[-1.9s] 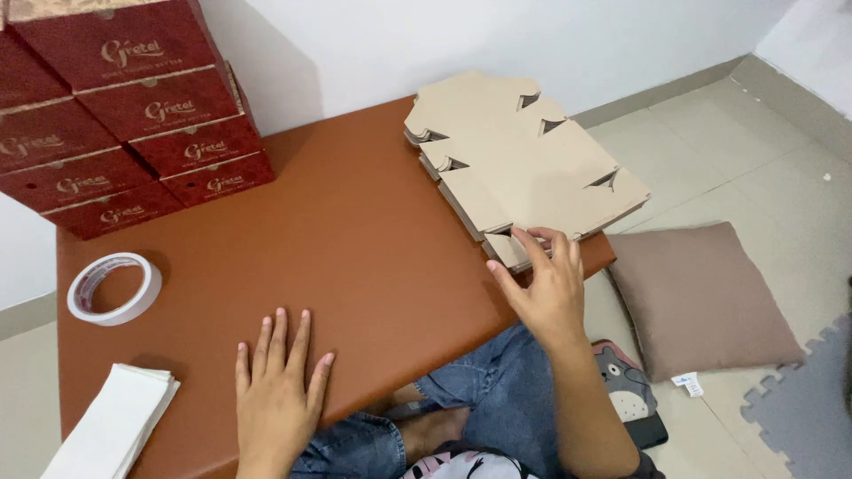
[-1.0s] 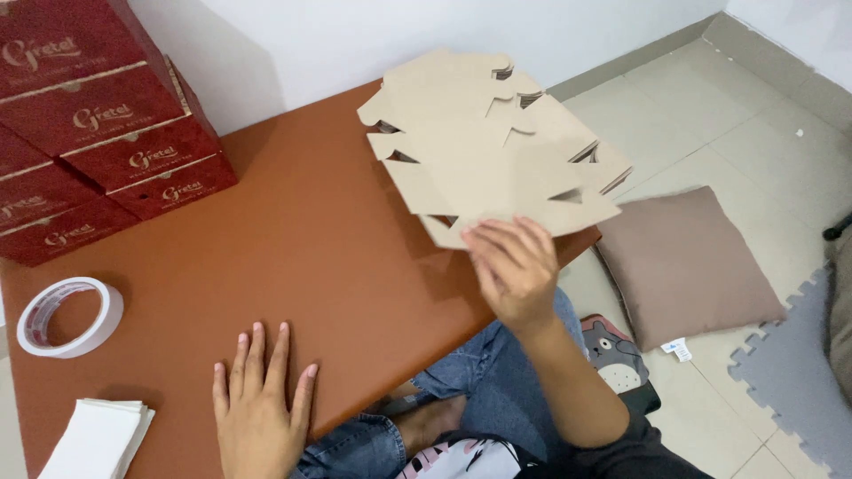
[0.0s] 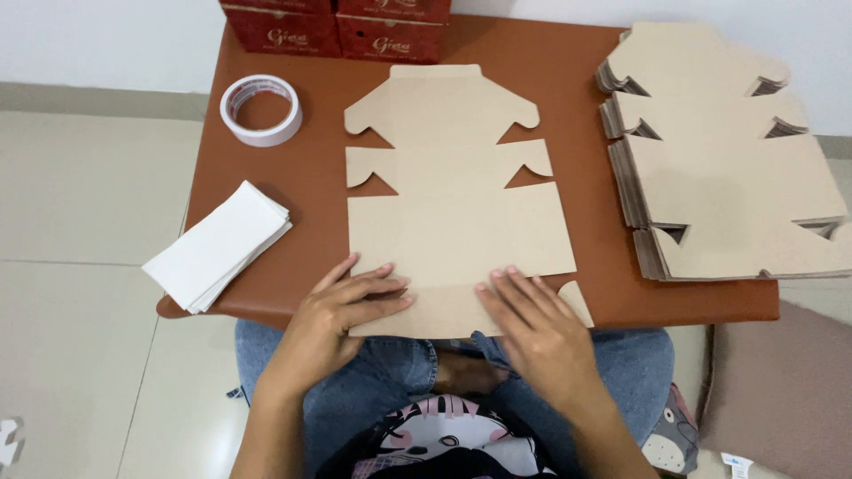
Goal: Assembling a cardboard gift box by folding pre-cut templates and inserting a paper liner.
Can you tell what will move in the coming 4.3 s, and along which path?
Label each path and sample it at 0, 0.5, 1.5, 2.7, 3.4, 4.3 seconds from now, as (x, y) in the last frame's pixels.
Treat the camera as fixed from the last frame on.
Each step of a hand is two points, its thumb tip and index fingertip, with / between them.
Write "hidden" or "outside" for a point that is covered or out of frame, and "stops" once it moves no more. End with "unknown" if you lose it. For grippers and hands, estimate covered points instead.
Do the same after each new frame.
red and tan cardboard box template: (450, 213) (469, 197) (445, 183) (439, 182) (431, 199) (464, 225)
left hand: (359, 328)/(411, 300) (385, 290)/(378, 294) (388, 270)/(385, 241) (383, 264)/(382, 228) (395, 346)/(385, 241) (381, 252)/(360, 249)
right hand: (503, 323)/(482, 286) (532, 293)/(549, 283) (516, 289)/(528, 240) (412, 318)/(425, 255) (484, 306)/(500, 230) (532, 258)/(585, 202)

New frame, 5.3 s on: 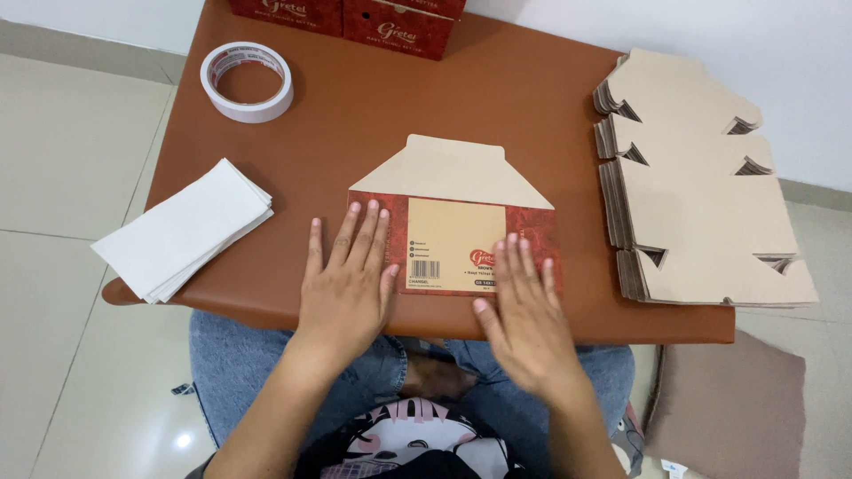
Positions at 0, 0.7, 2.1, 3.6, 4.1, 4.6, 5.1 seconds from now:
red and tan cardboard box template: (455, 226) (452, 224) (459, 232) (451, 234) (450, 238) (444, 241) (458, 234)
left hand: (395, 267)/(386, 216) (391, 205)/(376, 162) (393, 229)/(380, 209) (419, 211)/(427, 149) (425, 214)/(424, 173) (427, 222)/(415, 169) (434, 224)/(400, 169)
right hand: (479, 301)/(498, 245) (503, 234)/(513, 191) (518, 238)/(527, 227) (485, 232)/(500, 200) (473, 214)/(475, 175) (438, 218)/(447, 169) (505, 230)/(532, 190)

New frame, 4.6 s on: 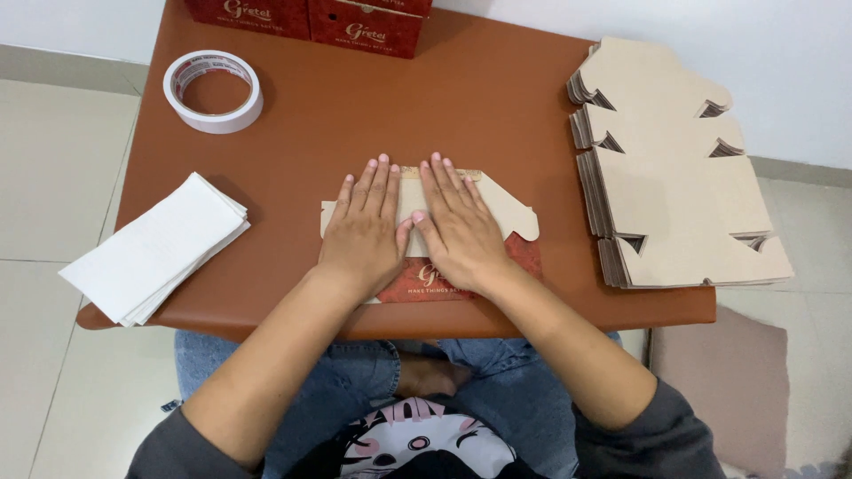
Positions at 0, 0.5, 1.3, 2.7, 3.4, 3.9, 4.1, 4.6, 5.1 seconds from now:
red and tan cardboard box template: (426, 239) (440, 232) (428, 231) (445, 232) (450, 231) (448, 229) (447, 230) (444, 228) (437, 210)
left hand: (408, 222)/(394, 170) (416, 223)/(379, 170) (399, 230)/(416, 183) (391, 233)/(380, 174) (433, 242)/(403, 177) (440, 283)/(409, 213) (435, 236)/(405, 178) (416, 260)/(394, 162) (353, 202)/(351, 131)
right hand: (419, 217)/(425, 167) (486, 226)/(511, 184) (459, 260)/(457, 210) (466, 292)/(474, 231) (470, 288)/(479, 231) (468, 286)/(479, 233) (468, 284)/(478, 228) (476, 280)/(501, 216) (428, 311)/(446, 236)

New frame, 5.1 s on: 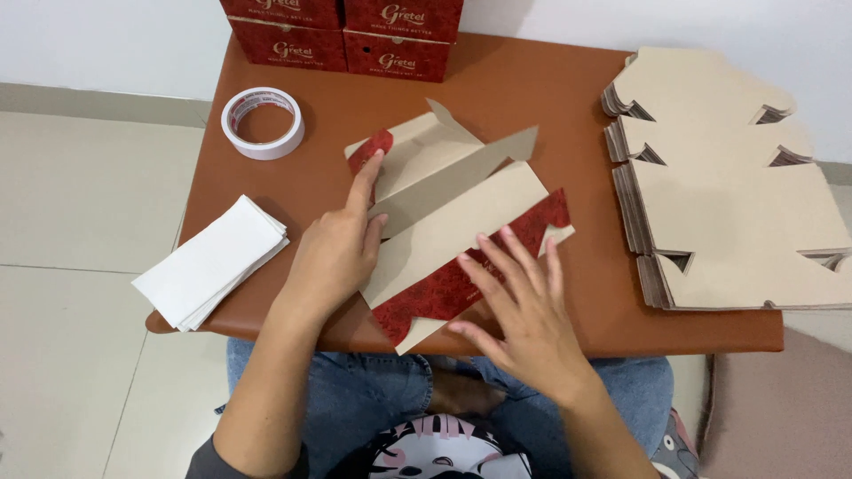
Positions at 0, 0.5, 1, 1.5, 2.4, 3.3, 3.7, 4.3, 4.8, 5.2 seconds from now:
red and tan cardboard box template: (455, 229) (415, 211) (433, 207) (428, 200) (425, 201) (424, 185) (421, 185) (428, 187) (459, 199) (463, 192)
left hand: (375, 222)/(372, 156) (349, 251)/(370, 205) (358, 264)/(368, 227) (520, 310)/(525, 263) (442, 306)/(441, 246) (415, 260)/(434, 242) (410, 276)/(402, 191) (405, 281)/(420, 212) (416, 284)/(435, 253) (431, 249)/(430, 179)
right hand: (447, 328)/(463, 254) (534, 284)/(513, 288) (560, 263)/(585, 215) (524, 289)/(529, 255) (519, 309)/(506, 263) (493, 291)/(490, 247) (419, 292)/(421, 231) (489, 264)/(494, 223) (533, 259)/(527, 222) (473, 303)/(471, 244)

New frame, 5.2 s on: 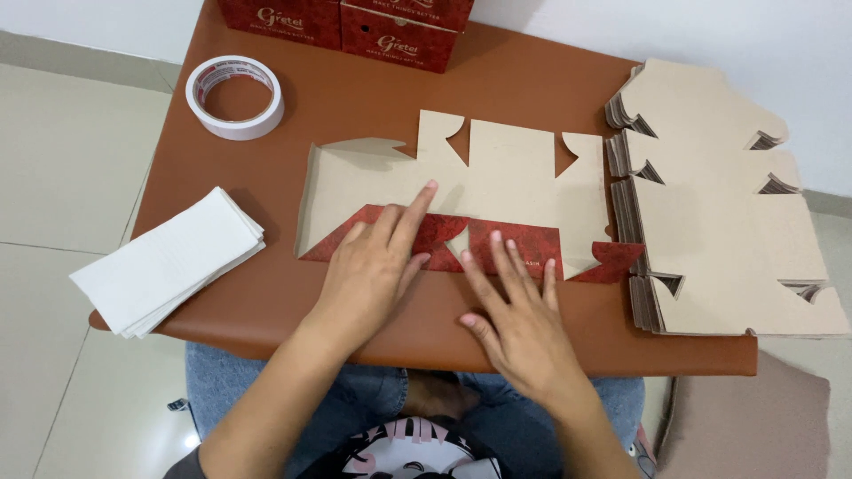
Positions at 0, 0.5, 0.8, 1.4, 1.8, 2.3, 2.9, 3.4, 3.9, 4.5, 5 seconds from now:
red and tan cardboard box template: (461, 200) (458, 194) (456, 194) (455, 198) (449, 201) (452, 230) (438, 225) (433, 226) (428, 214) (422, 216) (415, 214)
left hand: (421, 257)/(428, 183) (392, 262)/(423, 234) (394, 263)/(421, 234) (396, 267)/(422, 240) (367, 215)/(405, 155) (406, 294)/(423, 243) (390, 328)/(363, 320) (420, 296)/(448, 313) (423, 280)/(444, 302) (452, 306)/(459, 245) (443, 299)/(454, 251)
right hand: (462, 316)/(464, 254) (421, 310)/(414, 260) (452, 305)/(444, 257) (597, 292)/(649, 244) (560, 337)/(554, 323) (529, 328)/(539, 289) (530, 320)/(537, 298) (500, 361)/(503, 305) (504, 371)/(510, 311) (565, 272)/(520, 250) (470, 273)/(460, 220)

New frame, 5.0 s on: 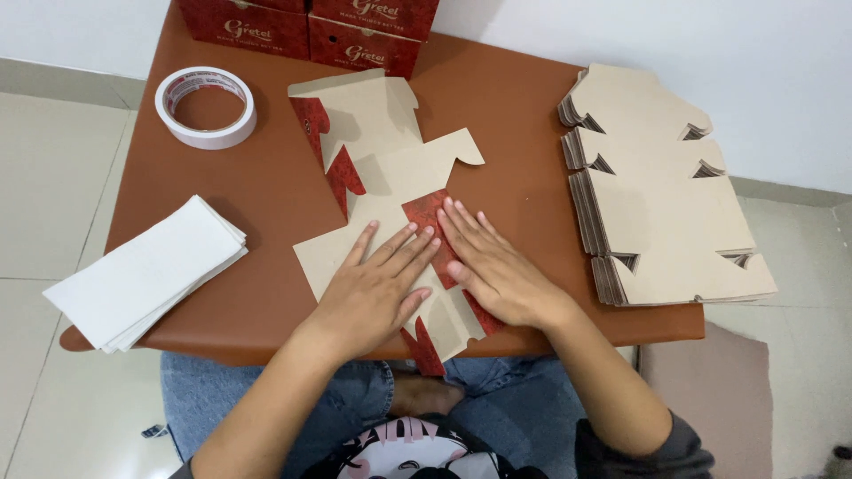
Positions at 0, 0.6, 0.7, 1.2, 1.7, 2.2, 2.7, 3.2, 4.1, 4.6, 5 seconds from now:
red and tan cardboard box template: (397, 213) (392, 217) (392, 217) (393, 211) (392, 212) (394, 223) (402, 232) (414, 229) (410, 200) (410, 195) (407, 193)
left hand: (428, 293)/(436, 247) (427, 289)/(437, 246) (428, 290)/(437, 246) (426, 288)/(435, 244) (427, 290)/(437, 246) (358, 349)/(410, 323) (310, 347)/(343, 308) (358, 285)/(365, 275) (413, 259)/(404, 262) (412, 254)/(415, 263) (401, 287)/(414, 286)
right hand: (453, 266)/(439, 218) (479, 270)/(465, 224) (477, 231)/(483, 189) (443, 214)/(430, 170) (434, 210)/(419, 174) (519, 313)/(490, 273) (578, 333)/(574, 294) (450, 375)/(449, 366) (459, 298)/(460, 292) (451, 298)/(444, 281) (558, 236)/(526, 199)

